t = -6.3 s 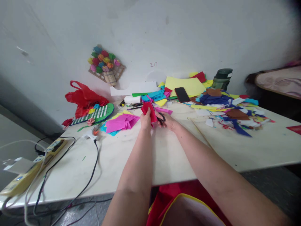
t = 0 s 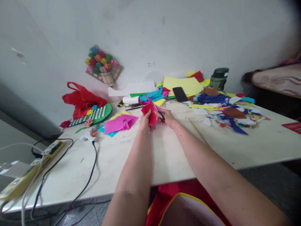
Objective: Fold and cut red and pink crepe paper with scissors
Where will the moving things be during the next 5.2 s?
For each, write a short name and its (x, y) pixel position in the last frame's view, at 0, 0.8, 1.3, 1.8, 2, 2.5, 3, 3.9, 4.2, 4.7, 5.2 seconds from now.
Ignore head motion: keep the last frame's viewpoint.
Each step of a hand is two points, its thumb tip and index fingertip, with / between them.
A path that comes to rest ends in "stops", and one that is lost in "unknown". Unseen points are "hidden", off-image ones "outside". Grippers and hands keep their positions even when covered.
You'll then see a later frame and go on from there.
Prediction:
black-handled scissors: (159, 114) (157, 114) (162, 110) (165, 116) (165, 116) (175, 118) stops
red crepe paper square: (149, 113) (145, 113) (142, 112) (147, 113) (147, 114) (150, 113) (150, 113) (151, 110) stops
left hand: (151, 110)/(152, 111) (146, 111)/(147, 112) (143, 110)/(142, 110) (148, 109)/(148, 110) (149, 109)/(148, 110) (151, 110)/(150, 110) (145, 109)/(145, 112) (143, 111)/(144, 114) (147, 109)/(143, 107) stops
right hand: (154, 113)/(159, 115) (155, 112)/(154, 116) (160, 111)/(162, 111) (165, 117)/(168, 116) (165, 118)/(169, 116) (156, 110)/(158, 115) (159, 111)/(159, 113) (161, 109)/(161, 111) stops

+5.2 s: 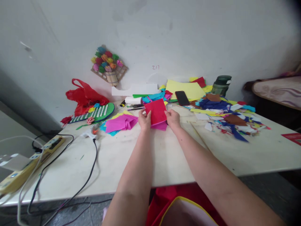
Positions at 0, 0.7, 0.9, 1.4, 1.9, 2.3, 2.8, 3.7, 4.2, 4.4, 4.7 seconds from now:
red crepe paper square: (156, 112) (156, 112) (159, 113) (159, 114) (160, 114) (160, 113) (160, 112) (159, 114) (160, 116) stops
pink crepe paper square: hidden hidden hidden hidden hidden hidden (150, 109) (144, 105) (128, 107) (122, 112) (123, 117)
left hand: (150, 111)/(145, 109) (150, 111)/(147, 110) (152, 111)/(151, 113) (153, 111)/(147, 106) (153, 112)/(150, 107) (157, 113)/(155, 114) (156, 115)/(155, 115) (146, 115)/(144, 108) (129, 116)/(125, 108) (123, 118)/(120, 111) (123, 119)/(117, 113)
right hand: (165, 111)/(165, 114) (165, 111)/(165, 114) (164, 111)/(164, 113) (164, 112)/(164, 112) (164, 112)/(164, 112) (165, 111)/(165, 112) (166, 111)/(167, 107) (165, 112)/(168, 116) (165, 112)/(165, 113) stops

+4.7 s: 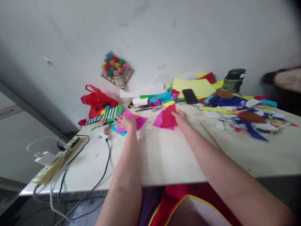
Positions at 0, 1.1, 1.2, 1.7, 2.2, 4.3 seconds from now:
red crepe paper square: (169, 116) (166, 117) (167, 118) (164, 122) (162, 126) (163, 124)
pink crepe paper square: (131, 118) (131, 123) (131, 123) (131, 123) (133, 122) (127, 124)
left hand: (131, 119)/(126, 114) (163, 114)/(160, 113) (163, 114)/(159, 112) (159, 115)/(152, 112) (131, 127)/(132, 121) (134, 130)/(133, 119)
right hand: (171, 112)/(172, 113) (168, 113)/(167, 112) (167, 113)/(166, 112) (166, 116)/(170, 119) (166, 119)/(169, 122) (137, 125)/(138, 126)

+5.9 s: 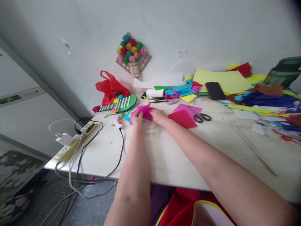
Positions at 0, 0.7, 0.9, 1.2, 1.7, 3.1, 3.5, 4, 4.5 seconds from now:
left hand: (141, 112)/(141, 112) (152, 115)/(152, 112) (150, 116)/(151, 112) (149, 116)/(151, 112) (150, 116)/(154, 111) (148, 112)/(147, 114) (149, 117)/(146, 114) (150, 113)/(146, 110) (179, 116)/(166, 114)

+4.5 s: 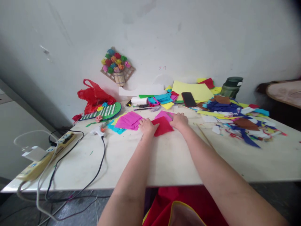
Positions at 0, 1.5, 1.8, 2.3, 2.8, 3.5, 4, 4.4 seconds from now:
black-handled scissors: hidden (179, 128) (194, 126) (190, 126) stops
red crepe paper square: (162, 126) (158, 124) (155, 123) (152, 120) (149, 119) (148, 118) (150, 121) (155, 126)
pink crepe paper sheet: (165, 116) (165, 116) (165, 116) (168, 116) (165, 114) (165, 116) (166, 109) (157, 111)
left hand: (159, 122)/(149, 121) (153, 122)/(152, 119) (150, 119)/(150, 120) (147, 116)/(146, 116) (144, 115)/(143, 115) (142, 115)/(142, 116) (144, 117)/(142, 117) (150, 111)/(147, 110)
right hand: (172, 121)/(174, 117) (177, 120)/(178, 116) (177, 117)/(177, 115) (161, 130)/(158, 119) (170, 114)/(171, 117) (167, 122)/(167, 120) (173, 113)/(171, 111) (166, 113)/(165, 112)

